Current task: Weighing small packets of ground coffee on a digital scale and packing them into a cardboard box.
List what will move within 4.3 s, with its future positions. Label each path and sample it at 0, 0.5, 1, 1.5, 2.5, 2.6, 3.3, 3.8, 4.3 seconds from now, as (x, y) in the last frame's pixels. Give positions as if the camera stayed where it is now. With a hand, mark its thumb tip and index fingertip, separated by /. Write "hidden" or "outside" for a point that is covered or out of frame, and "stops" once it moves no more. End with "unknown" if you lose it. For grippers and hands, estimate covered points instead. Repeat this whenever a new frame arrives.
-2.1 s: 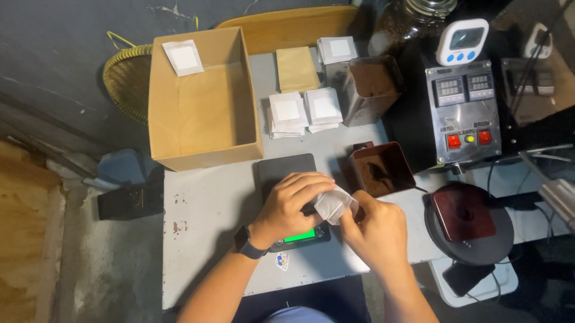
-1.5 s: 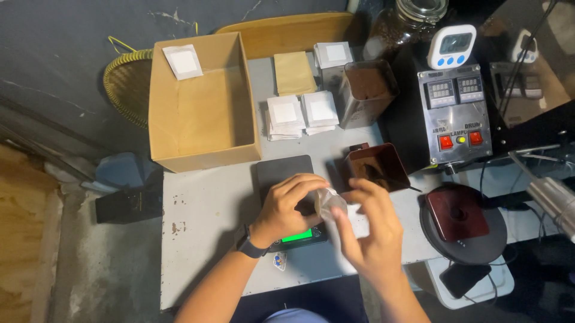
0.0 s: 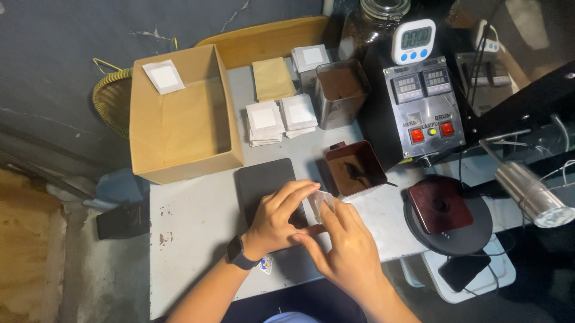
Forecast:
white coffee filter packet: (322, 206) (331, 200) (331, 206) (332, 190) (329, 167) (329, 167) (327, 163) (330, 162) (337, 163)
black long-handled spoon: (371, 179) (371, 179) (371, 179) (371, 179) (369, 180) (368, 182) (376, 182) (391, 180) (402, 174)
left hand: (324, 222)/(316, 187) (323, 210)/(329, 183) (322, 201)/(332, 191) (326, 187)/(325, 177) (325, 183)/(323, 159) (326, 183)/(323, 159) (327, 179)/(321, 157) (330, 180)/(321, 155) (340, 182)/(331, 153)
right hand: (297, 235)/(316, 200) (308, 229)/(329, 198) (311, 228)/(335, 204) (369, 215)/(393, 196) (380, 180)/(377, 178) (377, 183)/(374, 181) (388, 180)/(386, 178) (424, 183)/(419, 181) (442, 174)/(435, 176)

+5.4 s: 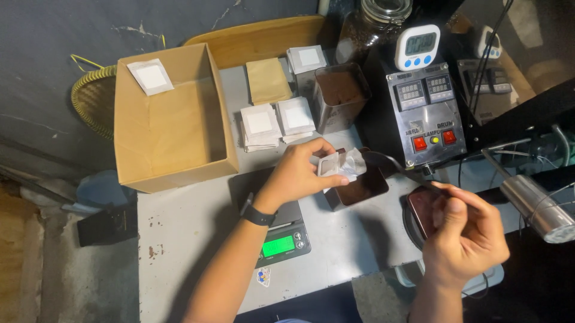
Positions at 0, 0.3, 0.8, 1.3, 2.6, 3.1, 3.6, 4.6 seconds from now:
white coffee filter packet: (341, 165) (330, 158) (328, 160) (329, 162) (335, 169) (324, 161) (325, 162) (343, 168)
black long-handled spoon: (409, 171) (385, 177) (382, 181) (405, 185) (415, 177) (375, 189) (389, 186) (412, 176)
left hand: (347, 182)/(332, 162) (335, 175)/(322, 157) (330, 177)/(320, 156) (336, 179)/(321, 160) (337, 189)/(332, 156) (324, 184)/(323, 149) (327, 185)/(324, 153) (346, 190)/(341, 155)
right hand: (454, 195)/(453, 191) (402, 185)/(399, 180) (393, 187)/(391, 184) (443, 191)/(438, 189) (459, 198)/(455, 194) (381, 189)/(379, 186) (419, 190)/(417, 188) (458, 199)/(453, 194)

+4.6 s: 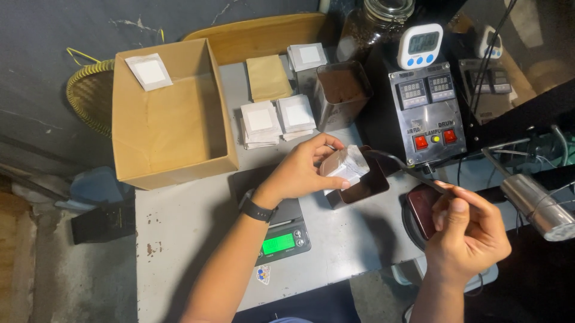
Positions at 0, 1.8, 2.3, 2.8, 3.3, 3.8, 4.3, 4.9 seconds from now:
white coffee filter packet: (344, 165) (333, 152) (332, 153) (334, 155) (333, 161) (338, 183) (339, 203) (344, 187)
black long-handled spoon: (413, 173) (367, 189) stops
left hand: (347, 187)/(342, 152) (336, 173)/(330, 136) (336, 173)/(331, 137) (338, 175)/(334, 142) (336, 181)/(333, 146) (336, 209)/(348, 159) (328, 226)/(363, 174) (334, 219)/(357, 162)

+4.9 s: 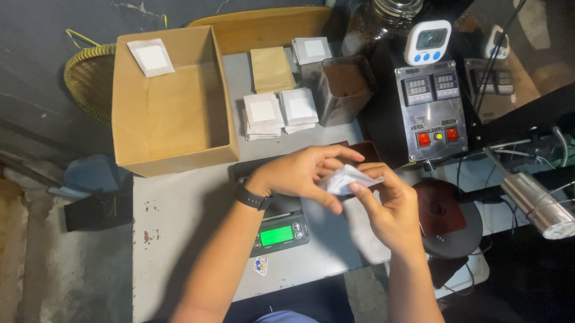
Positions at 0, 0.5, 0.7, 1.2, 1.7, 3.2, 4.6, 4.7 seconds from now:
white coffee filter packet: (348, 181) (348, 159) (338, 158) (278, 168) (270, 190) stops
left hand: (337, 213)/(362, 157) (343, 172)/(344, 158) (328, 179)/(330, 156) (271, 177)/(273, 169) (271, 211)/(266, 179) (266, 214)/(265, 180) (260, 192)/(262, 180) (265, 193)/(264, 181)
right hand: (352, 186)/(356, 183) (339, 179)/(350, 168) (334, 177)/(343, 169) (298, 167)/(297, 159) (283, 175)/(281, 162) (295, 177)/(287, 169) (289, 196)/(274, 182) (288, 191)/(278, 180)

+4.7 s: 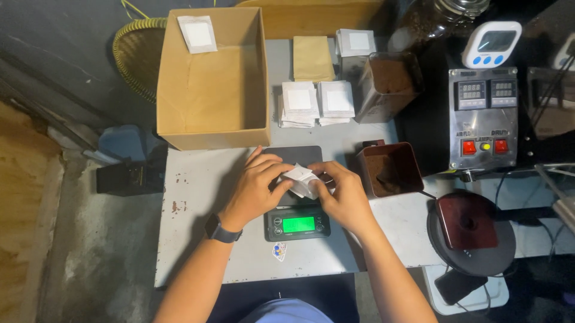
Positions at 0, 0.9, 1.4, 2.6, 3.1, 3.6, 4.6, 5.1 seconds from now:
white coffee filter packet: (301, 181) (308, 192) (309, 189) (383, 163) (378, 160) (301, 166) (293, 182) (293, 181)
black long-handled spoon: (407, 188) (414, 191) (408, 192) (454, 175) (466, 171) (411, 192) stops
left hand: (293, 182)/(293, 170) (308, 206)/(305, 182) (308, 202)/(307, 178) (388, 181)/(375, 157) (385, 176)/(370, 156) (304, 177)/(295, 159) (297, 198)/(295, 161) (298, 201)/(298, 164)
right hand: (318, 183)/(309, 170) (437, 209)/(467, 209) (418, 191)/(418, 187) (501, 188)/(498, 184) (510, 195)/(510, 189) (428, 192)/(434, 187) (421, 200)/(454, 191) (427, 203)/(462, 199)

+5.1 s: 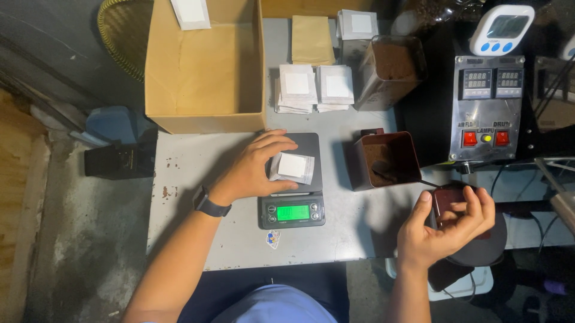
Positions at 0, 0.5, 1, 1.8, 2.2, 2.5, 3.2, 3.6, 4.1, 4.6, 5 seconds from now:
white coffee filter packet: (292, 167) (294, 168) (293, 155) (291, 135) (294, 138) (294, 141) (301, 140) (298, 136) stops
left hand: (296, 187)/(297, 149) (298, 187)/(299, 152) (291, 154)/(293, 137) (291, 152)/(283, 147) (284, 142)/(279, 151) (277, 139)/(274, 150) (285, 141)/(277, 148) (288, 149)/(282, 150) (289, 150)/(282, 149) (286, 146)/(275, 152) (283, 146)/(280, 147)
right hand: (429, 192)/(465, 189) (403, 215)/(435, 211) (316, 176)/(330, 145) (296, 148)/(302, 137) (296, 154)/(299, 144) (293, 160)/(298, 148) (297, 155)/(300, 148) (299, 157)/(304, 145) (303, 154)/(326, 134) (233, 233)/(230, 192) (215, 242)/(220, 197)

